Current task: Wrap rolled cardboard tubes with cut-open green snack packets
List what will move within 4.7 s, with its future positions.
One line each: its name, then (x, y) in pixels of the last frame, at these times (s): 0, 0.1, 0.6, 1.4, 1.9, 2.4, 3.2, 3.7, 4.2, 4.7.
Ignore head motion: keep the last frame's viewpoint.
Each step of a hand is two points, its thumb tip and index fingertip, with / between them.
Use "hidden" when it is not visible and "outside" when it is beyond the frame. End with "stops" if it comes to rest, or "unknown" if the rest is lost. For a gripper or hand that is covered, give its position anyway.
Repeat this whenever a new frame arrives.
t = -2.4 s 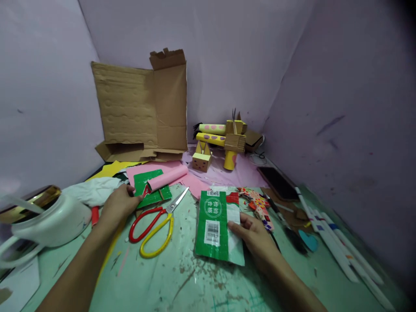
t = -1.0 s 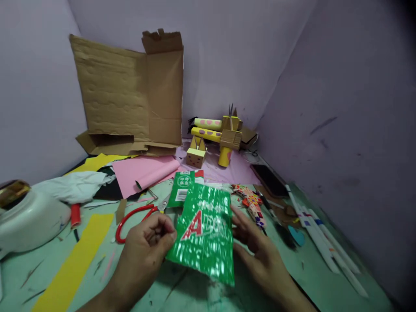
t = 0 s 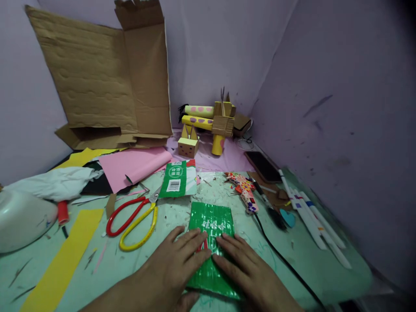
green cardboard piece with AD lettering and brown back: (212, 245) (214, 245) (214, 225) (212, 224) (218, 239) (212, 245) (196, 216) (198, 222) (206, 234) (209, 251)
left hand: (185, 290)/(213, 252) (191, 294)/(216, 253) (203, 226)/(202, 228) (197, 222)/(193, 223) (199, 236)/(193, 229) (210, 250)/(201, 244) (199, 208)/(186, 206) (198, 216)/(188, 210) (203, 227)/(194, 229) (204, 238)/(202, 232)
right hand: (238, 279)/(212, 258) (243, 283)/(215, 252) (228, 227)/(234, 241) (226, 220)/(231, 207) (237, 226)/(232, 235) (229, 227)/(231, 244) (226, 240)/(227, 232) (226, 233)/(222, 224) (228, 230)/(222, 232) (220, 233)/(221, 250)

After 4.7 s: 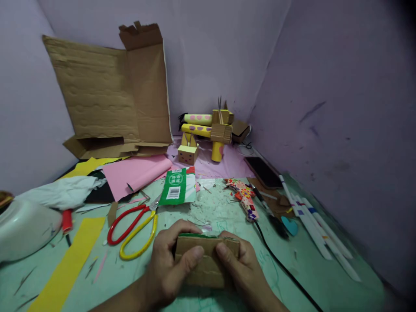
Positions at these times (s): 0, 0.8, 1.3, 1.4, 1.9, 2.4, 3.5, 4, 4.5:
green cardboard piece with AD lettering and brown back: (206, 261) (210, 254) (199, 236) (199, 238) (193, 227) (192, 222) (212, 219) (213, 219) (211, 224)
left hand: (200, 247)/(199, 241) (212, 254)/(214, 252) (203, 231)/(202, 230) (202, 232)/(202, 232) (196, 223)/(198, 218) (196, 218)/(191, 217) (131, 231)/(144, 212) unknown
right hand: (217, 242)/(219, 259) (210, 246)/(221, 266) (206, 251)/(202, 245) (204, 248)/(204, 244) (211, 243)/(216, 258) (238, 234)/(225, 222) (216, 217)/(210, 201) (217, 217)/(210, 204) (216, 227)/(207, 216)

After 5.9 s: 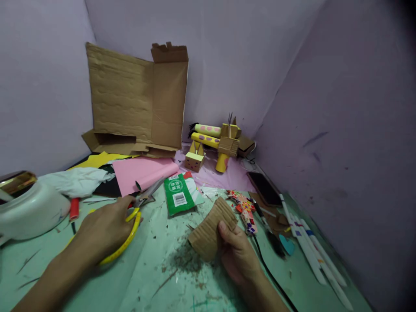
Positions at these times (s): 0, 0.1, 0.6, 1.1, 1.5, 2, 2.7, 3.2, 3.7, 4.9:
green cardboard piece with AD lettering and brown back: (212, 229) (212, 229) (210, 230) (209, 235) (210, 235) (215, 237) (205, 242) (203, 253) stops
scissors with red and yellow handles: (130, 215) (130, 218) (128, 225) (128, 225) (128, 225) (128, 225) (128, 225) (128, 225) (128, 225) (131, 222)
left hand: (136, 210)/(135, 205) (134, 216)/(135, 208) (199, 247)/(193, 258) (202, 238)/(190, 251) (199, 238)/(191, 250) (192, 232)/(191, 233) (204, 246)/(202, 242) (194, 241)/(182, 256) (199, 256)/(199, 246) (143, 232)/(146, 216)
right hand: (219, 223)/(213, 214) (220, 222)/(214, 213) (212, 234)/(205, 229) (205, 240)/(199, 235) (205, 240)/(200, 234) (210, 241)/(206, 234) (205, 243)/(199, 237) (204, 245)/(201, 251) (211, 249)/(204, 248) (202, 246)/(197, 246)

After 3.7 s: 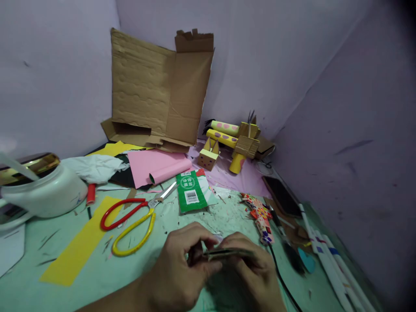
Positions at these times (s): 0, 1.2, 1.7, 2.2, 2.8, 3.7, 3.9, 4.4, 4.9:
green cardboard piece with AD lettering and brown back: (222, 258) (220, 259) (224, 255) (226, 259) (224, 264) (222, 265) (222, 266) (222, 267) (224, 269)
scissors with red and yellow handles: (139, 217) (144, 213) (139, 217) (150, 234) (167, 260) (167, 262) (168, 262) (167, 260) (166, 265)
left hand: (216, 260)/(216, 250) (157, 226)/(159, 210) (136, 217)/(136, 192) unknown
right hand: (230, 255)/(222, 253) (220, 251)/(212, 249) (227, 248)/(215, 240) (229, 257)/(221, 255) (226, 262)/(237, 273) (224, 264)/(234, 274) stops

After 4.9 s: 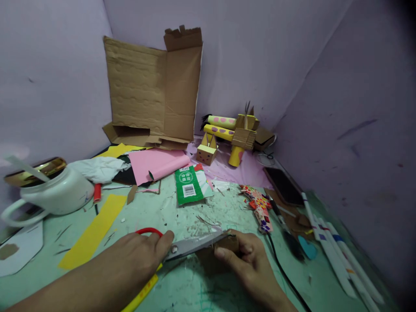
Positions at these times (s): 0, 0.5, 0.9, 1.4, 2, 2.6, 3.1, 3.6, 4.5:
green cardboard piece with AD lettering and brown back: (216, 254) (213, 254) (213, 254) (214, 252) (214, 247) (205, 249) (190, 208) (198, 244) (225, 234)
scissors with red and yellow handles: (166, 254) (169, 251) (170, 252) (175, 249) (173, 210) (171, 215) (155, 201) (167, 213) (172, 217)
left hand: (141, 259)/(171, 244) (145, 259)/(175, 236) (144, 255)/(176, 239) (155, 251)/(178, 245) (193, 221)/(187, 204) (190, 222)/(184, 206) (172, 197)/(166, 191) (186, 216)/(184, 206) (193, 210)/(188, 216)
right hand: (216, 249)/(227, 260) (211, 252)/(222, 266) (212, 253)/(225, 267) (212, 242)/(224, 252) (213, 235)/(203, 232) (212, 229)/(197, 231) (213, 236)/(212, 223) (217, 260)/(202, 255) (235, 221)/(231, 207)

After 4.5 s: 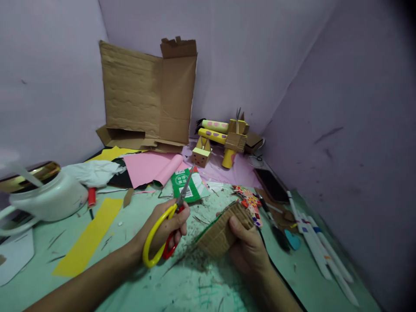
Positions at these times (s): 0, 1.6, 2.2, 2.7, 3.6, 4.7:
green cardboard piece with AD lettering and brown back: (222, 231) (249, 218) (246, 219) (244, 221) (242, 224) (210, 243)
scissors with red and yellow handles: (173, 217) (191, 227) (190, 232) (191, 235) (194, 239) (173, 215)
left hand: (193, 209)/(188, 215) (186, 242)/(201, 215) (175, 238)/(194, 216) unknown
right hand: (231, 218)/(227, 206) (236, 218)/(237, 198) (234, 219)/(232, 199) (232, 222)/(227, 202) (227, 224)/(220, 209) (200, 256)/(196, 224)

